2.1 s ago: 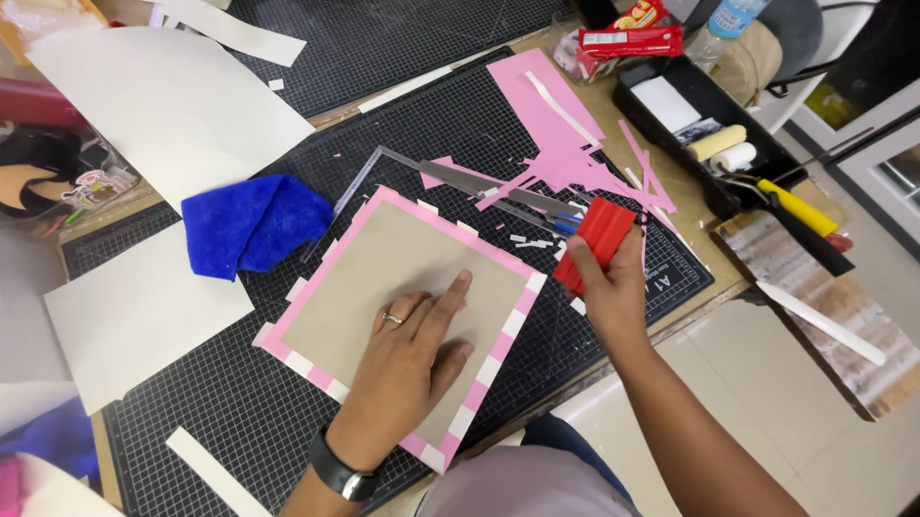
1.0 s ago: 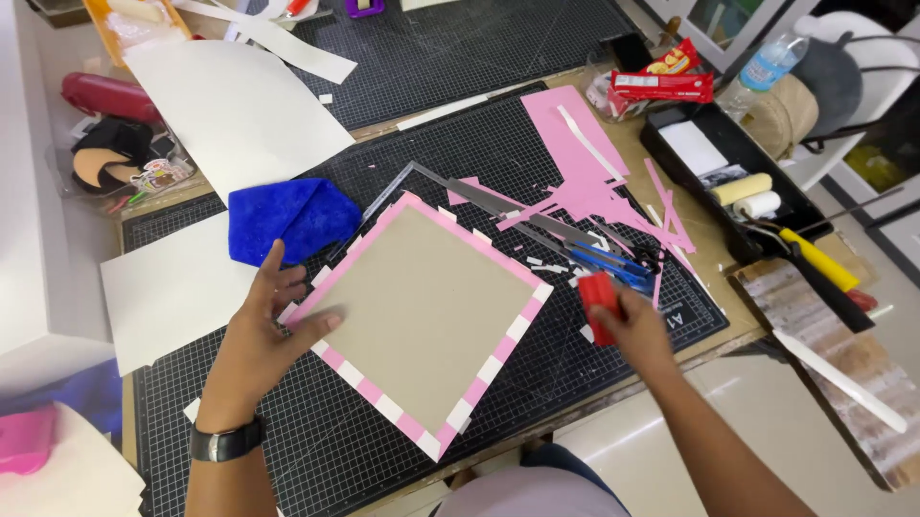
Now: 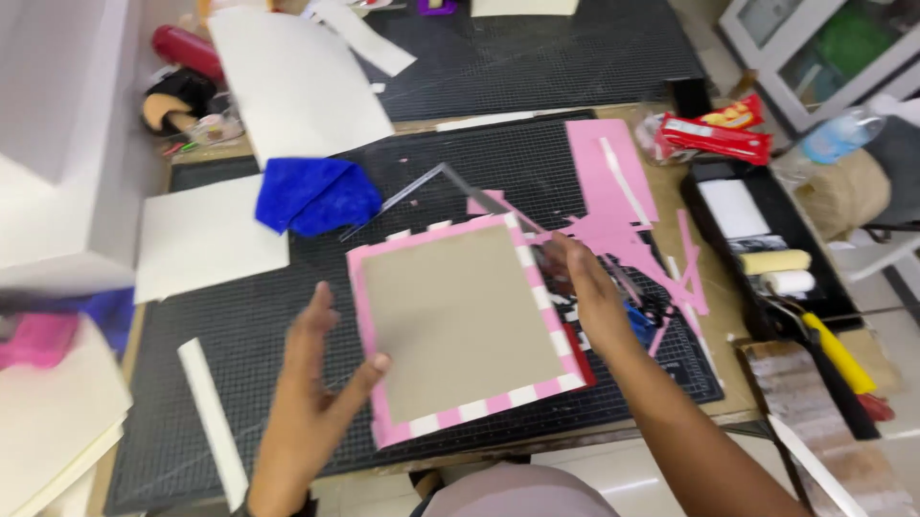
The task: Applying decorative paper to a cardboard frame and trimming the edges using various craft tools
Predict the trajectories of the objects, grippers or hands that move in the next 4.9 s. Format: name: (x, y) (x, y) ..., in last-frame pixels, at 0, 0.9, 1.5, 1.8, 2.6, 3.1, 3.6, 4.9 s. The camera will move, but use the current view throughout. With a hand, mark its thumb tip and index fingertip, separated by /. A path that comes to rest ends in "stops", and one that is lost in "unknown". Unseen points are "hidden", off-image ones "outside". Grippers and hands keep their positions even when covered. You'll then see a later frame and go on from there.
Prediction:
long thin brown paintbrush: (855, 313) (888, 309) (792, 211) (816, 221) (815, 216) (581, 254) (566, 253) (564, 250)
left hand: (378, 365)/(323, 286) (491, 277)/(473, 187) (493, 266)/(476, 197) (493, 265)/(477, 198) (479, 230)/(492, 193) (471, 217)/(479, 190) (471, 193)/(480, 189) (472, 182)/(478, 183)
right hand: (576, 252)/(553, 235) (860, 297)/(863, 308) (768, 210)/(766, 216) (799, 214)/(787, 227) (803, 206)/(776, 211) (562, 247)/(545, 243) (545, 245)/(529, 243) (550, 242)/(532, 241)

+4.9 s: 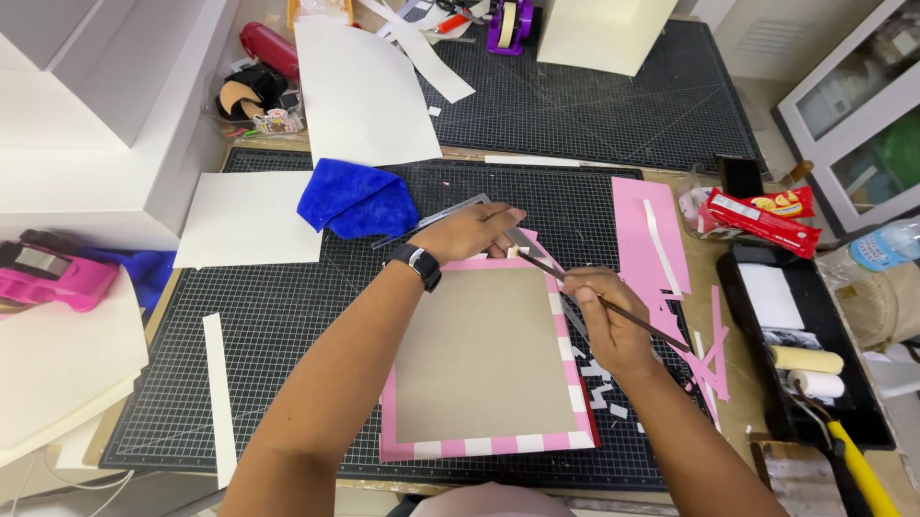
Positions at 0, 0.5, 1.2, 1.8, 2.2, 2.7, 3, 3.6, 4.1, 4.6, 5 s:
long thin brown paintbrush: (604, 302) (616, 302) (530, 297) (534, 295) (537, 298) (497, 306) (481, 296) (477, 296) (476, 292) (474, 294) (483, 291)
left hand: (518, 214)/(521, 216) (496, 211)/(503, 212) (469, 212)/(476, 213) (469, 212)/(479, 215) (471, 212)/(478, 216) (434, 209)/(440, 210) (428, 208)/(434, 210) stops
right hand: (585, 289)/(567, 284) (610, 285)/(592, 278) (533, 283)/(519, 282) (550, 285)/(533, 284) (554, 281)/(538, 279) (504, 295)/(489, 289) (477, 284)/(464, 281) (469, 285)/(457, 280) (489, 280)/(479, 282) (480, 286)/(469, 284) (504, 281)/(491, 279)

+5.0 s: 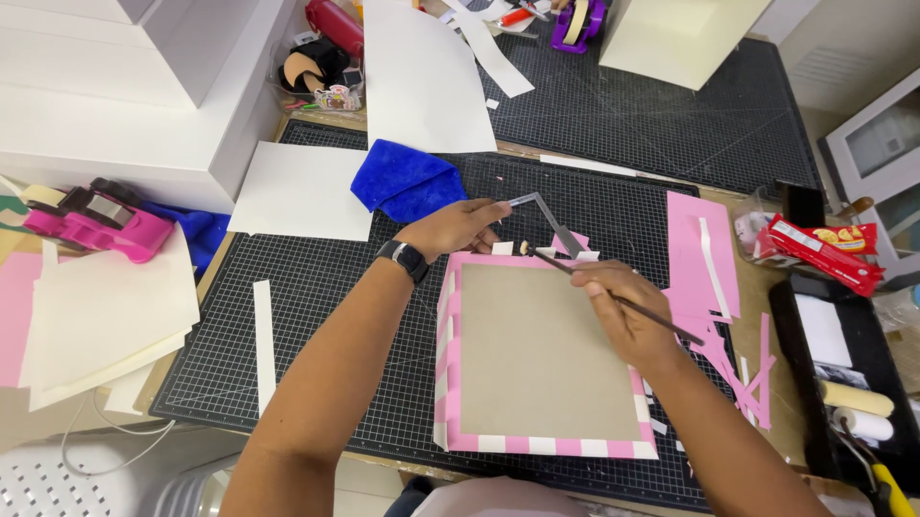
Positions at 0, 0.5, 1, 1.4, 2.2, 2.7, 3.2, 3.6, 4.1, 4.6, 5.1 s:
pink and white striped cardboard box: (543, 353) (545, 353) (545, 353) (545, 353) (537, 362) (537, 362) (537, 362) (541, 354) (536, 351) (511, 329) (508, 315)
red plastic scraper: hidden hidden hidden hidden (650, 420) (650, 420) (650, 420) (633, 398) (669, 279) (664, 308) (697, 358)
long thin brown paintbrush: (612, 294) (583, 291) (602, 282) (594, 283) outside outside outside stops
blue cloth: (407, 181) (407, 181) (407, 181) (407, 181) (424, 193) (424, 215) (416, 244) stops
left hand: (507, 204)/(498, 204) (503, 201)/(500, 204) (501, 199)/(496, 202) (502, 197)/(497, 202) (402, 210)/(421, 195) (385, 217)/(393, 186) (397, 193)/(396, 151) (613, 366)/(623, 288) (629, 448)/(625, 350) (456, 352)/(502, 305) (599, 367)/(598, 332)
right hand: (589, 285)/(574, 281) (557, 278)/(544, 276) (579, 269)/(562, 268) (572, 272)/(559, 272) outside outside (916, 427)/(915, 463) (617, 415)/(623, 383) (646, 279)/(644, 260) (632, 330)/(614, 296) (641, 368)/(640, 345)

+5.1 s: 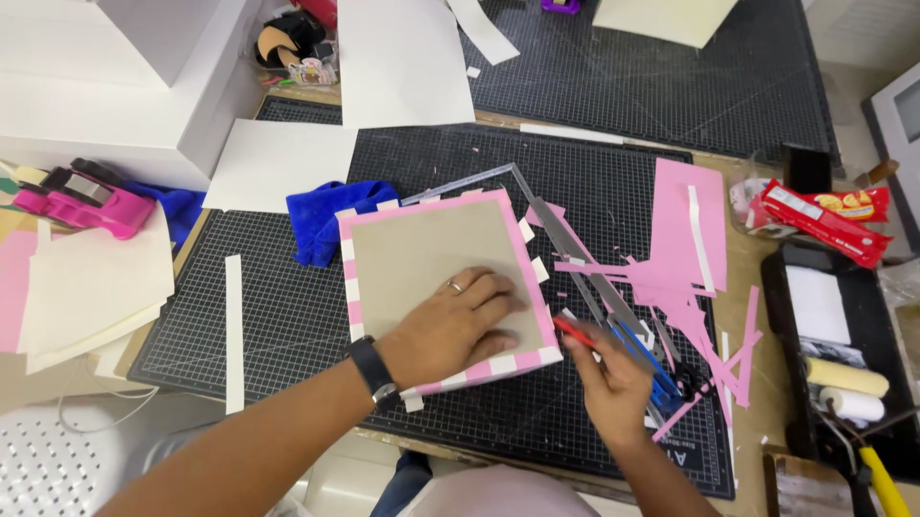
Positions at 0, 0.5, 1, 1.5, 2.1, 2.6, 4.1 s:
red plastic scraper: (574, 332) (556, 342) (649, 329) (590, 321) (568, 333) (567, 286) (546, 276)
left hand: (516, 343)/(521, 307) (517, 351)/(530, 278) (522, 358)/(561, 326) (519, 358)/(528, 310) (502, 325)/(566, 263) (502, 324)/(533, 254) (506, 322)/(515, 245)
right hand: (567, 345)/(568, 321) (572, 349)/(556, 331) (650, 330)/(666, 299) (578, 324)/(581, 287) (570, 338)/(554, 302) (562, 294)/(566, 280) (557, 275)/(543, 251)

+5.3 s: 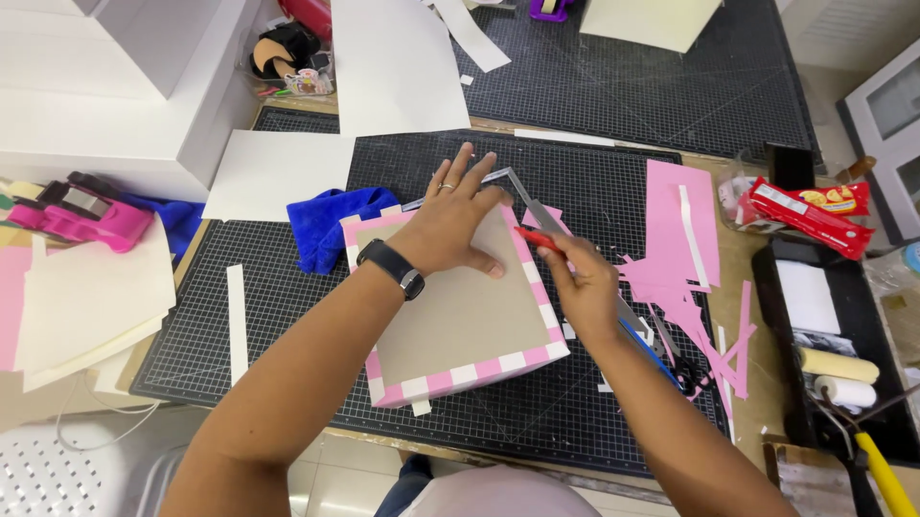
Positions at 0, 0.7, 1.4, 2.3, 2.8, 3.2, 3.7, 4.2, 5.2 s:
red plastic scraper: (539, 238) (561, 236) (527, 228) (568, 280) (562, 241) (543, 224) (538, 200) (535, 200) (569, 334)
left hand: (504, 281)/(509, 205) (501, 285)/(531, 217) (500, 277)/(490, 212) (491, 273)/(489, 257) (490, 273)/(489, 257) (489, 274)/(489, 258) (490, 275)/(489, 260) (489, 275)/(489, 260) (461, 239)/(462, 217)
right hand: (539, 248)/(542, 236) (554, 248)/(553, 236) (525, 236)/(514, 216) (561, 271)/(562, 249) (557, 229)/(564, 206) (536, 214)/(544, 192) (531, 187)/(541, 166) (524, 189)/(529, 169) (555, 334)/(563, 310)

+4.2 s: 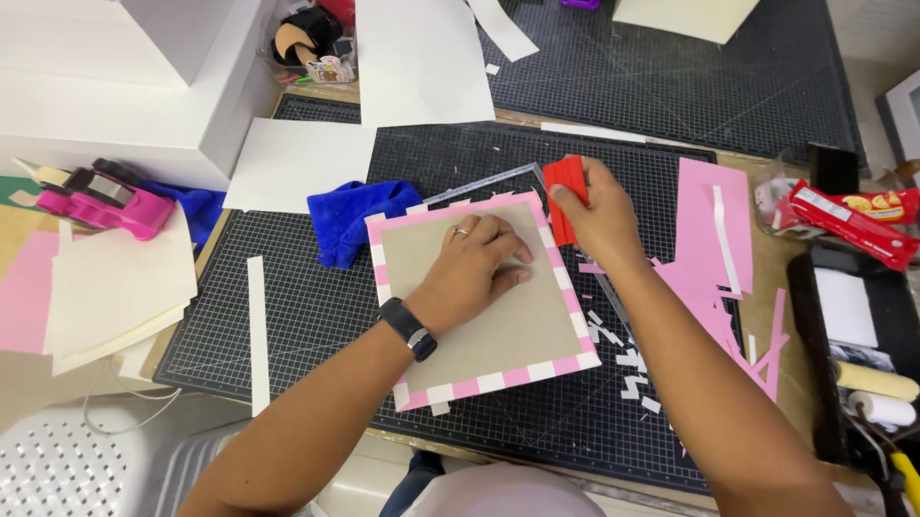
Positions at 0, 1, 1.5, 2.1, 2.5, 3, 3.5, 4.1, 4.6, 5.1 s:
pink and white striped cardboard box: (479, 299) (484, 300) (470, 303) (482, 309) (488, 299) (500, 307) (502, 309) (504, 316) (506, 316) (519, 325)
red plastic scraper: (566, 198) (593, 336) (580, 348) stops
black-handled scissors: hidden (717, 366) (717, 366) (717, 366) (712, 371) (744, 367) (608, 360) (609, 361) (607, 363) (740, 358)
left hand: (523, 279)/(522, 263) (495, 241)/(498, 218) (401, 280)/(362, 231) (516, 225)/(503, 163) (561, 423)/(571, 312) (590, 383)/(583, 299) (594, 378)/(594, 297) (598, 383)/(593, 299) (598, 380)/(595, 297) (588, 367)/(592, 284)
right hand: (561, 190)/(566, 169) (584, 339)/(592, 314) (553, 355)/(551, 314) (620, 393)/(611, 390) (708, 377)/(729, 378) (751, 389)/(766, 378) (606, 390)/(626, 359) (598, 378)/(623, 351) (588, 381)/(612, 366) (740, 382)/(738, 374)

